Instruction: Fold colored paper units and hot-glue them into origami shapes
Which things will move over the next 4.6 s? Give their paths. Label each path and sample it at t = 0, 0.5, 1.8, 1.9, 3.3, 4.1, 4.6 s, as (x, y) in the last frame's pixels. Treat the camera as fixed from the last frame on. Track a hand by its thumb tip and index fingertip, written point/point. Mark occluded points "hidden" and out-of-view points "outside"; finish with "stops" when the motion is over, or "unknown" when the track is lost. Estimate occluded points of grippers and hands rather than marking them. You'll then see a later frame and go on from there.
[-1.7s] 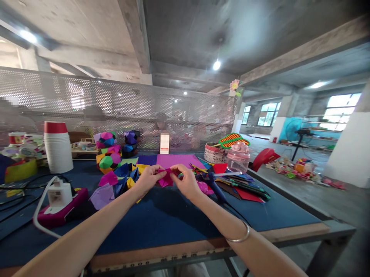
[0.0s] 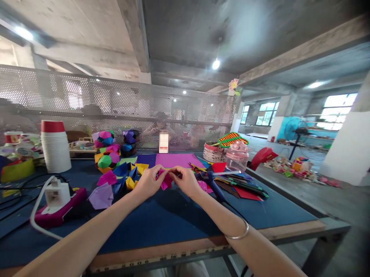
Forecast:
magenta folded paper unit: (166, 180) (166, 183) (166, 180) (166, 180) (167, 183) (166, 184) (166, 189)
left hand: (167, 172)/(167, 176) (164, 178)/(163, 181) (164, 177)/(167, 171) (165, 175)/(168, 174) (171, 175)/(169, 175) (165, 177)/(167, 177) (163, 180)/(166, 182)
right hand: (170, 174)/(168, 174) (171, 177)/(169, 178) (171, 177)/(171, 179) (171, 178)/(171, 179) (172, 178)/(168, 178) (169, 178)/(169, 180) (170, 180)/(170, 182)

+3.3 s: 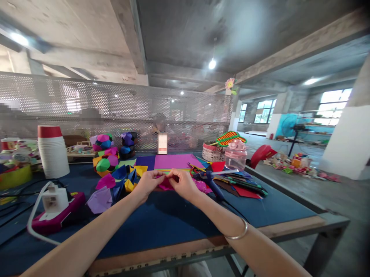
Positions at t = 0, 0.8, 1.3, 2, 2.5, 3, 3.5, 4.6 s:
magenta folded paper unit: (165, 184) (165, 185) (165, 190) (163, 176) (166, 183) (165, 183) (165, 186) (165, 187)
left hand: (170, 176)/(168, 176) (164, 178)/(165, 178) (162, 182)/(165, 184) (157, 174)/(157, 173) (165, 177)/(167, 175) (164, 177)/(165, 175) (165, 180)/(165, 178) (165, 180)/(167, 178)

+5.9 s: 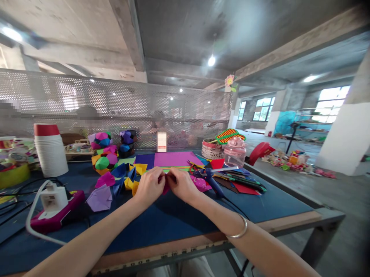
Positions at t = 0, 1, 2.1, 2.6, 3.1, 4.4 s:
magenta folded paper unit: (166, 186) (164, 181) (165, 182) (164, 181) (162, 179) (163, 183)
dark blue hot glue gun: (207, 176) (207, 176) (206, 175) (203, 166) hidden (187, 180)
right hand: (170, 177)/(169, 180) (168, 178)/(166, 176) (212, 184)/(214, 178) (197, 171)/(197, 170) unknown

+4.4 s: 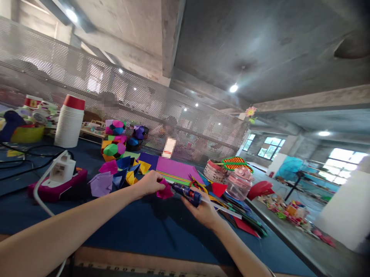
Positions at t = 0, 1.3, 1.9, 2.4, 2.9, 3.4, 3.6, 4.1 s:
dark blue hot glue gun: (190, 195) hidden (204, 192) stops
left hand: (164, 187)/(164, 190) (165, 181)/(162, 183) (166, 182)/(164, 184) (169, 187)/(168, 188) (170, 190)/(170, 190) (171, 194)/(172, 194) (170, 195)/(171, 196) (167, 191)/(169, 192)

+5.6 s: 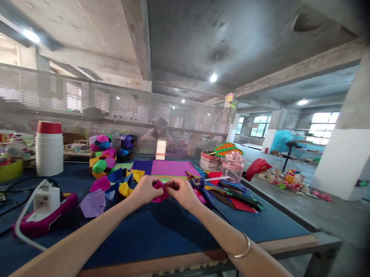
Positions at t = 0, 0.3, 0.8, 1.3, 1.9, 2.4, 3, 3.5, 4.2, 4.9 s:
magenta folded paper unit: (160, 193) (161, 193) (156, 184) (163, 186) (165, 191) (166, 192) (159, 187) (159, 187) (157, 185) (157, 190)
dark blue hot glue gun: (201, 185) (201, 185) (201, 185) (201, 185) (201, 185) (201, 185) (201, 185) (198, 184) (179, 186) (179, 190)
left hand: (160, 191)/(160, 191) (161, 191)/(158, 193) (158, 180)/(158, 179) (160, 184)/(162, 181) (164, 186)/(165, 186) (164, 187)/(166, 187) (159, 186)/(161, 181) (160, 185)/(162, 182) (156, 183)/(158, 184) (156, 186)/(155, 190)
right hand: (165, 189)/(164, 187) (167, 191)/(166, 191) (169, 178)/(164, 183) (168, 187)/(166, 186) (169, 187)/(167, 184) (170, 183)/(168, 187) (192, 193)/(189, 192) (193, 192)/(196, 191) (173, 191)/(173, 188) (173, 194)/(174, 193)

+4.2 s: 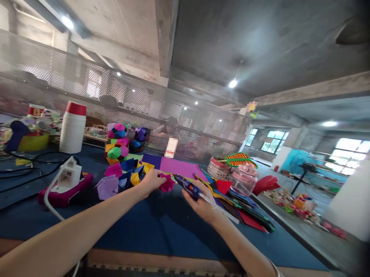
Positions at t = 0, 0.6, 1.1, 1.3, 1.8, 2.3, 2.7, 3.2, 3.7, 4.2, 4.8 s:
magenta folded paper unit: (168, 182) (168, 187) (168, 187) (168, 186) (168, 183) (168, 184) (171, 186) (172, 185) (172, 186) (173, 190) (172, 193)
dark blue hot glue gun: (191, 189) (190, 192) (190, 192) (190, 192) (210, 189) (214, 193) (217, 193) stops
left hand: (168, 181)/(169, 182) (167, 183)/(165, 187) (167, 182)/(166, 186) (167, 181)/(166, 186) (167, 180)/(167, 183) (168, 181)/(168, 183) (172, 183)/(173, 185) (175, 182)/(175, 179) (172, 181)/(172, 182) (172, 184)/(172, 187) (170, 187)/(171, 189)
right hand: (185, 192)/(185, 188) (184, 194)/(185, 194) (185, 194)/(186, 195) (185, 193)/(186, 195) (205, 192)/(206, 191) (217, 205)/(219, 204) (196, 198)/(195, 200) (178, 184)/(176, 177) (177, 184)/(174, 181) (176, 183)/(175, 185) (176, 187)/(174, 189)

